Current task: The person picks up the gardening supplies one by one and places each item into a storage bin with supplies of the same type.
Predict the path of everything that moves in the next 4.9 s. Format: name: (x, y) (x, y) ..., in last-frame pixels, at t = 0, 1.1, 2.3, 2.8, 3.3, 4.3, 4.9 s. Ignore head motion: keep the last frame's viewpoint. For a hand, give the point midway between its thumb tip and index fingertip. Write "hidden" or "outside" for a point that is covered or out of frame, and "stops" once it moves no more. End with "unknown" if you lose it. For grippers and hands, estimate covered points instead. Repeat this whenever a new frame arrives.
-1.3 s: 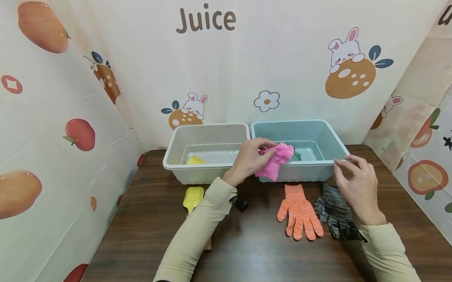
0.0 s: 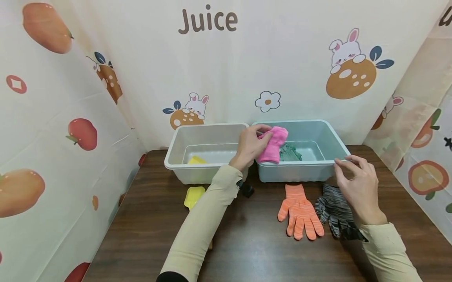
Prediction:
pink glove: (273, 145) (272, 157) stops
left hand: (274, 131) (275, 135) (282, 145) (286, 153) (291, 161) (294, 174) (298, 184)

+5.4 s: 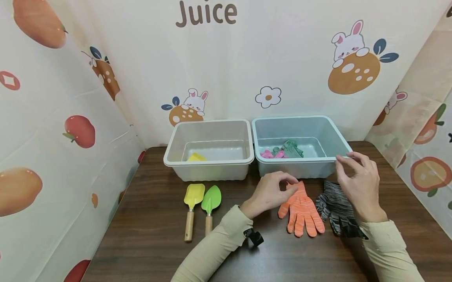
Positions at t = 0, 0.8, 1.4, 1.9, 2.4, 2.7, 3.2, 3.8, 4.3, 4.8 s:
left hand: (299, 187) (299, 190) (300, 194) (301, 196) (301, 199) (301, 201) (303, 209) (301, 213) (304, 214) (304, 216)

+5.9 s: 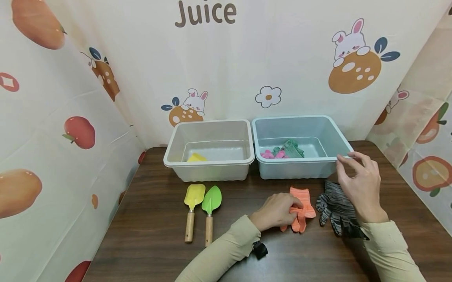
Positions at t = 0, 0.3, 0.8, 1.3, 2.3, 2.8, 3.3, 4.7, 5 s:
orange glove: (302, 209) (301, 209) (302, 208) (302, 207) (301, 204) (302, 203) (301, 202) (303, 198) (302, 195)
left hand: (301, 212) (301, 212) (302, 210) (302, 208) (303, 203) (302, 203) (302, 201) (304, 197) (303, 193)

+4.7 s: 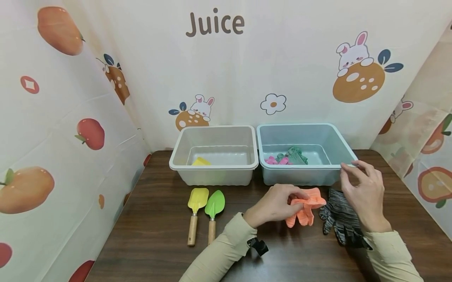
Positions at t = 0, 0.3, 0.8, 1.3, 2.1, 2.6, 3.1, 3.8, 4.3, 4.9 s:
orange glove: (306, 204) (305, 201) (306, 196) (309, 191) (302, 176) (298, 162) (294, 154) (293, 149) (292, 148) (285, 159)
left hand: (307, 203) (307, 199) (307, 195) (310, 190) (303, 172) (299, 159) (295, 149) (292, 146) stops

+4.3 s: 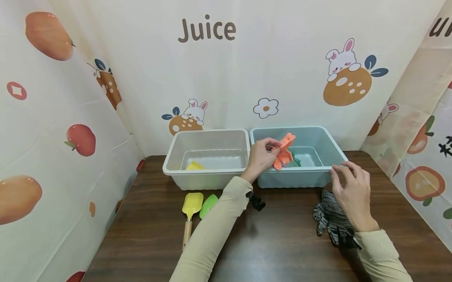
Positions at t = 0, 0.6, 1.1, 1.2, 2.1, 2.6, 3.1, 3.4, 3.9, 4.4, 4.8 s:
orange glove: (284, 151) (277, 162) stops
left hand: (282, 147) (283, 149) (283, 152) (284, 154) (289, 167) (297, 178) (301, 187) (306, 193) (311, 202) (314, 209) (321, 217)

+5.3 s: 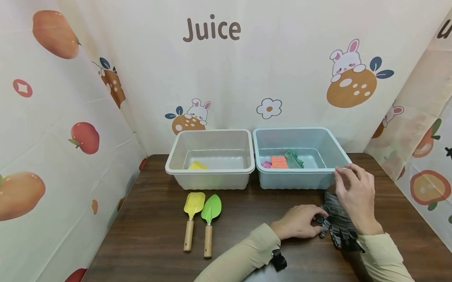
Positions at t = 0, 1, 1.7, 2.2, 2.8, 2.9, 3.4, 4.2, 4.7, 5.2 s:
gray and black striped glove: (339, 220) (321, 231) (322, 231) (324, 229) (324, 219) (324, 218) (326, 218) (329, 210) (325, 197) (316, 175)
left hand: (328, 224) (323, 231) (324, 227) (322, 223) (322, 213) (322, 213) (324, 213) (324, 203) (321, 190) (310, 169)

